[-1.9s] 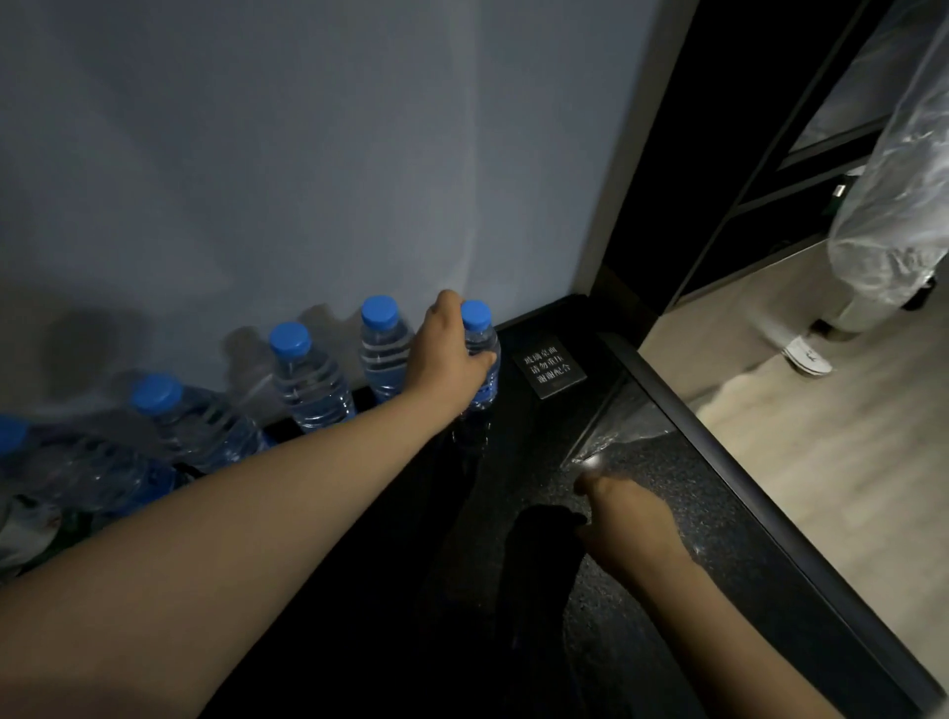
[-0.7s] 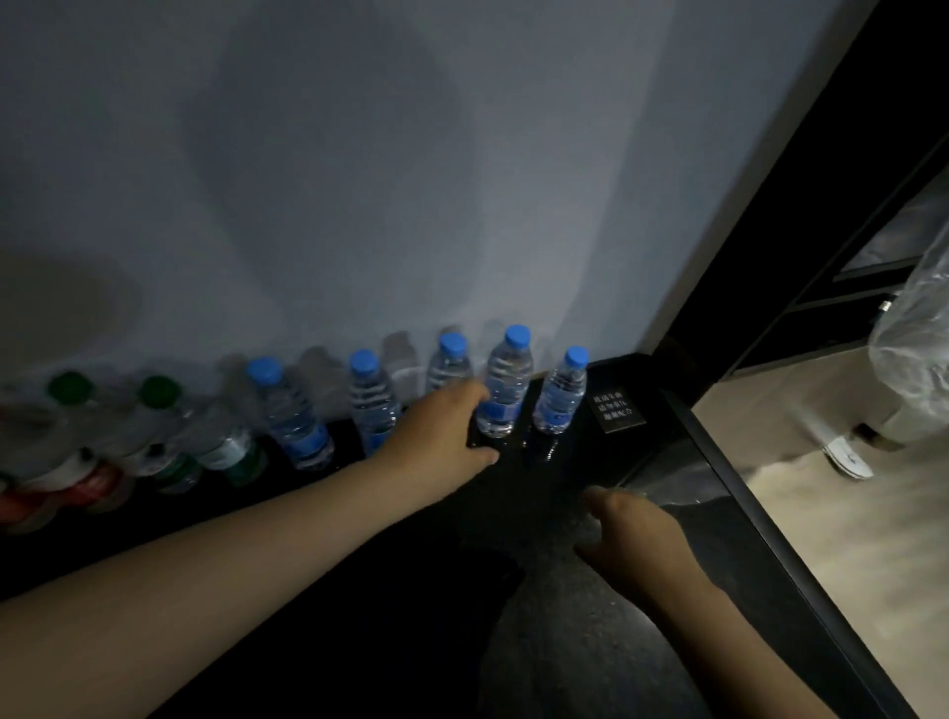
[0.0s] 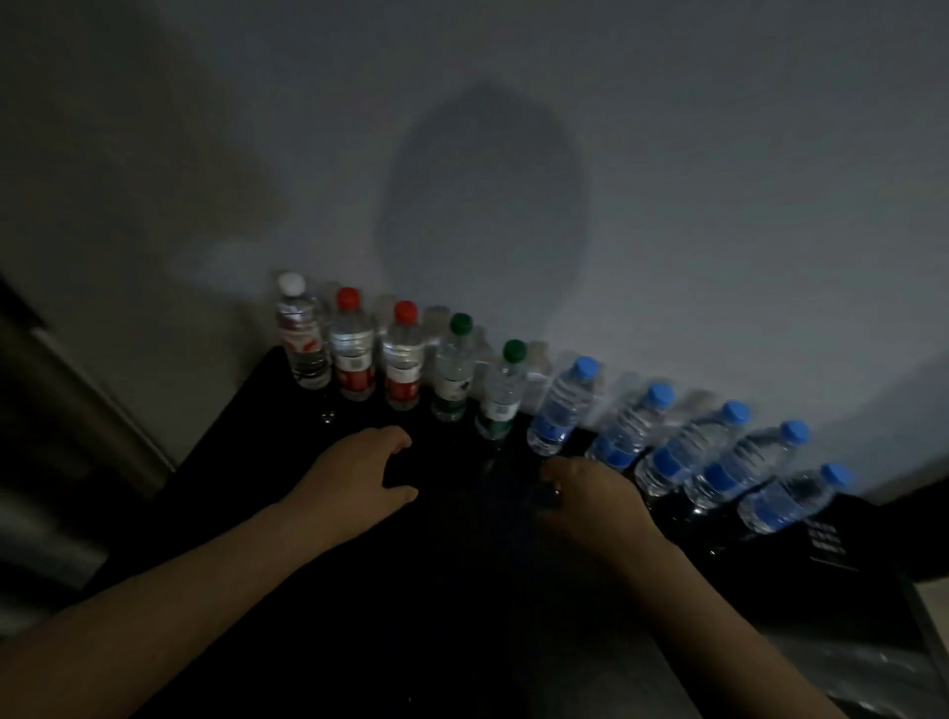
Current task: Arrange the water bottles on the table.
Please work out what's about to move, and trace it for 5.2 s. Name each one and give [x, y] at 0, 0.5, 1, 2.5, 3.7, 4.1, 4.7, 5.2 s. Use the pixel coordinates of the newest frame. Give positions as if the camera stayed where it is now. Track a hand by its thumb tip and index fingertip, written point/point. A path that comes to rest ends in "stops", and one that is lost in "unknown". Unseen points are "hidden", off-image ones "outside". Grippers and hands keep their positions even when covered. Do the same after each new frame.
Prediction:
left hand: [423, 489]/[418, 438] [267, 483]/[262, 451] [269, 396]/[251, 374] [314, 363]/[299, 343] [323, 395]/[310, 379] [356, 400]/[341, 373] stops
right hand: [540, 504]/[541, 475] [361, 452]/[365, 422] [284, 321]/[293, 305] [277, 297]/[269, 282] [313, 298]/[326, 272] [332, 297]/[355, 287] [329, 300]/[339, 291] [326, 302]/[339, 273]

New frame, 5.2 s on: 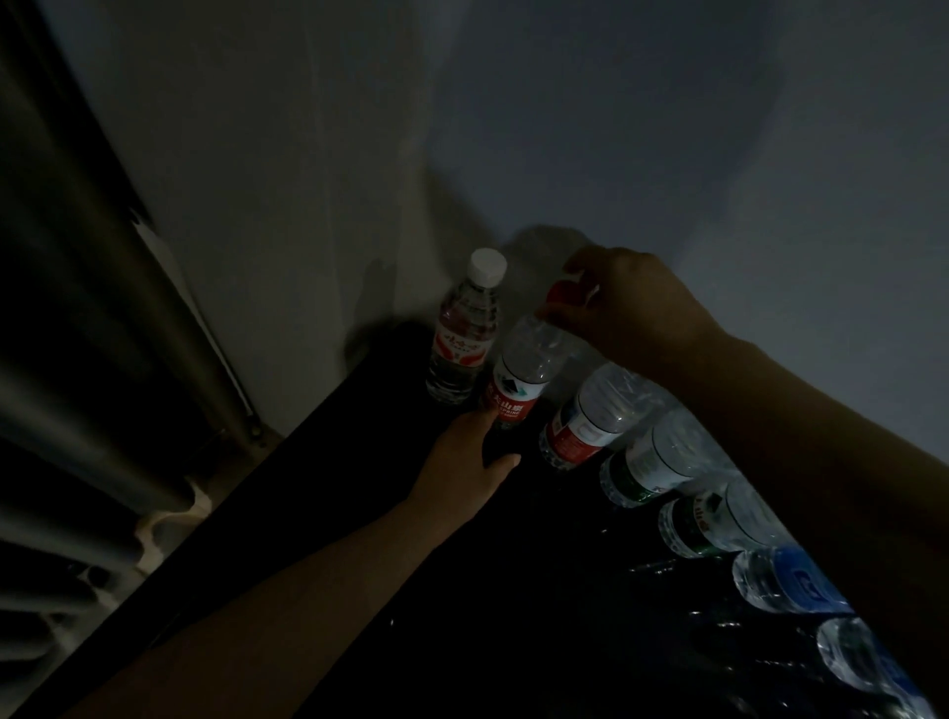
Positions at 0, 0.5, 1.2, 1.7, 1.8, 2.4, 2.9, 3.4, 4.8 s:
red-capped water bottle: [596, 415] [604, 407] [598, 402] [596, 397] [598, 396] stops
left hand: [518, 454]/[494, 401] [559, 477]/[539, 429] [581, 495]/[552, 428] [581, 497]/[555, 430] [579, 495]/[553, 426] [572, 484]/[549, 425] [580, 490]/[555, 426] [578, 491]/[557, 431] [649, 530]/[614, 456]
right hand: [540, 305]/[563, 261] [645, 357]/[635, 314] [632, 353]/[654, 341] [632, 355]/[636, 332] [629, 354]/[633, 330] [626, 353]/[636, 318] [625, 347]/[637, 318] [640, 364]/[665, 303] [732, 421]/[731, 391]

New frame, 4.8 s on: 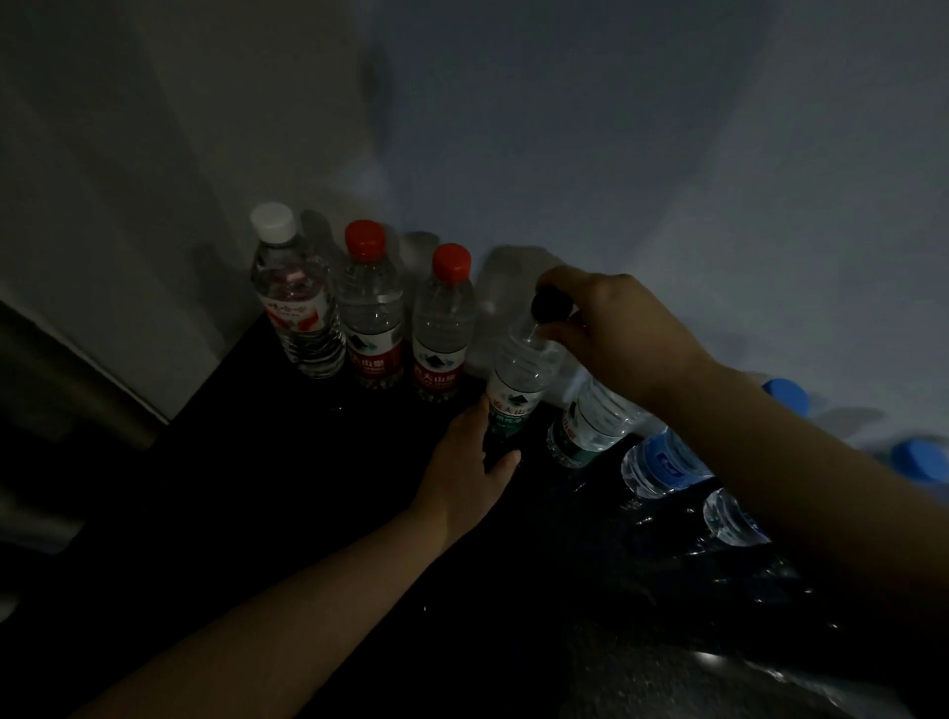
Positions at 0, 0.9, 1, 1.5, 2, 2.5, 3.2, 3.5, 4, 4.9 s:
green-capped water bottle: [596, 421] [596, 421] [596, 421] [607, 405] [603, 400] [600, 400] [588, 393] stops
blue-capped water bottle: [675, 458] [675, 458] [675, 458] [675, 458] [675, 458] [675, 458] [675, 458] [675, 458] [692, 434] [684, 432]
left hand: [519, 448]/[484, 388] [501, 448]/[469, 396] [500, 451]/[471, 401] [561, 478]/[539, 423] [577, 482]/[552, 419] [578, 487]/[552, 421] [568, 487]/[538, 420] [566, 493]/[540, 437] [620, 517]/[601, 459] [669, 538]/[638, 462]
right hand: [542, 324]/[541, 296] [525, 323]/[534, 250] [542, 326]/[555, 259] [612, 356]/[665, 342] [638, 372]/[638, 333] [631, 361]/[649, 344] [609, 354]/[633, 332] [670, 373]/[680, 323] [751, 405]/[769, 374] [758, 420]/[759, 375]

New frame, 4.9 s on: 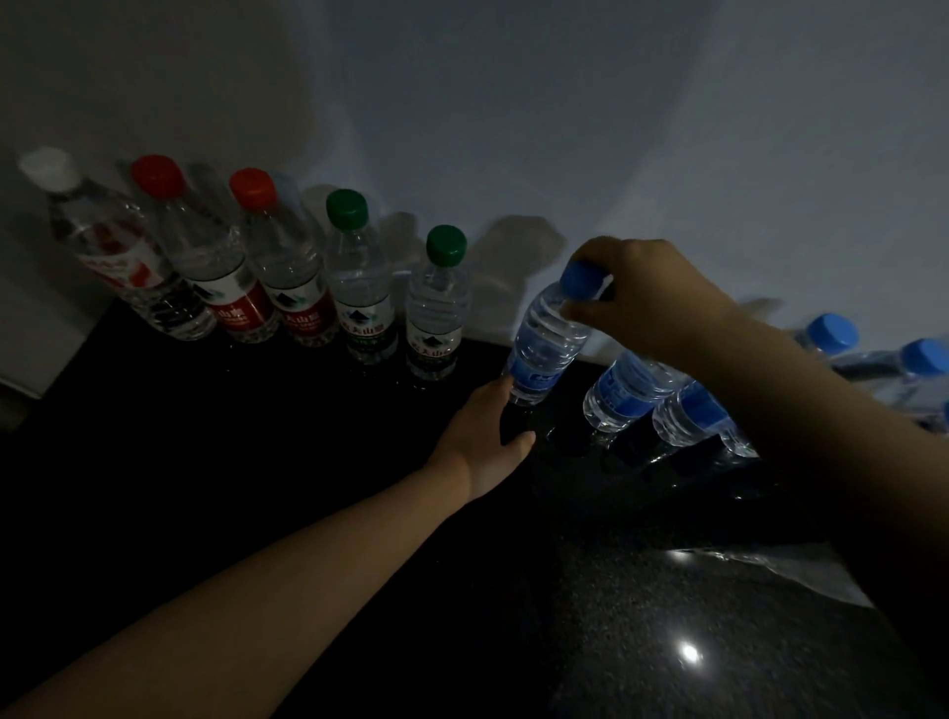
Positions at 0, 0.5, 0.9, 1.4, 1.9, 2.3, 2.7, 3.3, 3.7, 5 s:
blue-capped water bottle: [550, 335] [529, 327] [512, 322] stops
blue-capped water bottle: [630, 388] [630, 388] [630, 388] [630, 388] [630, 388] [642, 368] [642, 368] [635, 371] [641, 369] [585, 340]
left hand: [533, 431]/[507, 369] [527, 437]/[492, 363] [513, 424]/[476, 359] [509, 420]/[474, 356] [515, 432]/[499, 384] [567, 445]/[546, 395] [589, 451]/[567, 396] [610, 452]/[584, 389] [625, 459]/[593, 389] [573, 438]/[537, 367]
right hand: [563, 298]/[567, 258] [535, 284]/[553, 249] [511, 278]/[531, 242] [508, 280]/[531, 245] [614, 297]/[627, 264] [677, 325]/[702, 285] [711, 329]/[683, 302] [685, 324]/[687, 294] [686, 325]/[694, 296] [604, 285]/[613, 265]

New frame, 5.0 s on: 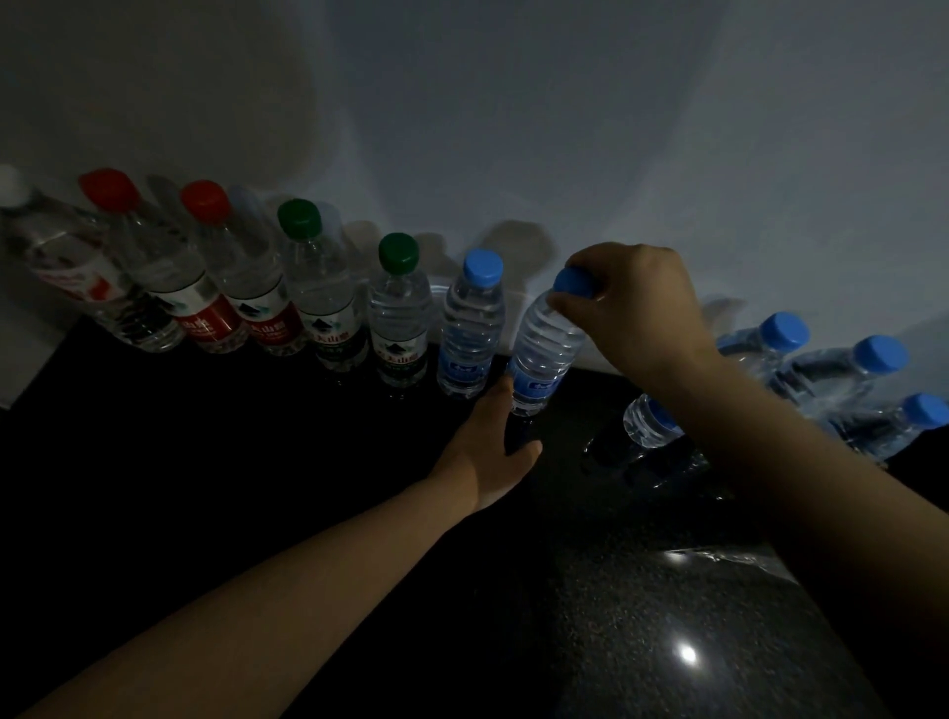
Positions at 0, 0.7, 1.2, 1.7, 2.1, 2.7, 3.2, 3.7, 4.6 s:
blue-capped water bottle: [667, 408] [667, 408] [667, 408] [693, 385] [675, 381] [671, 376] [645, 365] [620, 358] [612, 356]
left hand: [539, 441]/[505, 371] [528, 439]/[503, 383] [593, 457]/[572, 402] [641, 469]/[623, 411] [659, 470]/[636, 399] [659, 466]/[638, 389] [633, 449]/[603, 380] [611, 447]/[579, 374] [596, 447]/[565, 378]
right hand: [555, 288]/[565, 268] [562, 302]/[590, 248] [760, 342]/[779, 295] [775, 341]/[765, 306] [736, 327]/[784, 328] [741, 338]/[747, 303] [697, 324]/[700, 286] [657, 314]/[662, 278] [649, 311]/[657, 269]

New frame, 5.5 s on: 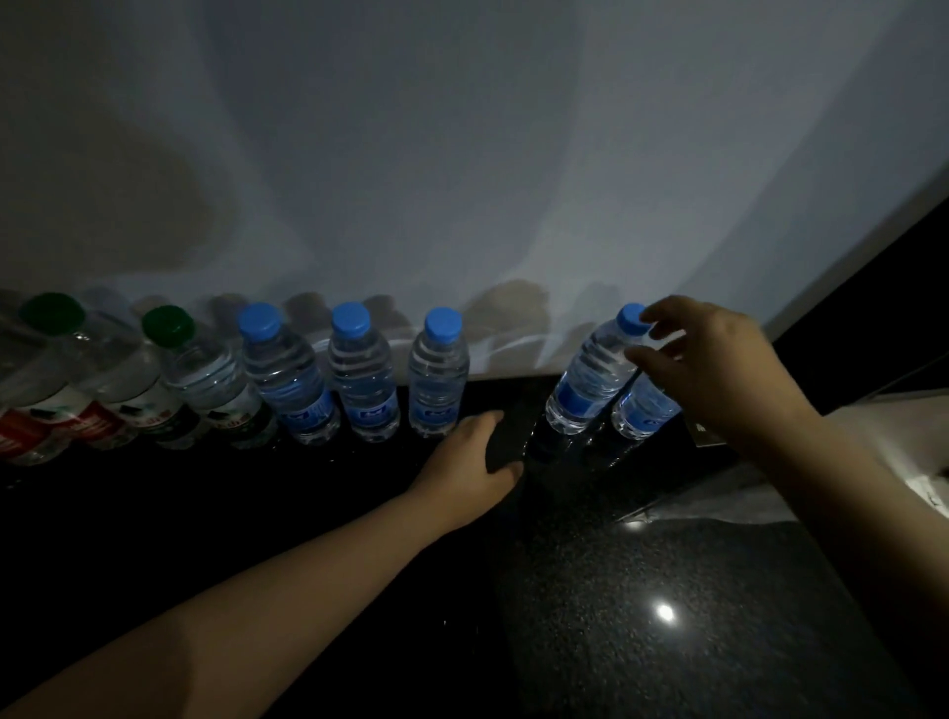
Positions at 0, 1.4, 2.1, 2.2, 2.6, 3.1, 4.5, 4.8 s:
blue-capped water bottle: [596, 372] [595, 379] [532, 370] [524, 370] [504, 367] stops
blue-capped water bottle: [649, 403] [649, 403] [649, 403] [649, 403] [649, 403] [649, 403] [667, 392] [633, 389]
left hand: [521, 460]/[500, 405] [581, 457]/[557, 387] [536, 463]/[500, 385] [531, 463]/[491, 386] [516, 460]/[474, 386] [510, 469]/[479, 405] [598, 479]/[577, 417] [600, 479]/[580, 408]
right hand: [625, 347]/[638, 308] [604, 335]/[607, 303] [541, 326]/[540, 298] [531, 326]/[530, 296] [508, 328]/[507, 295] [521, 345]/[537, 286] [677, 367]/[682, 344] [642, 363]/[647, 333]

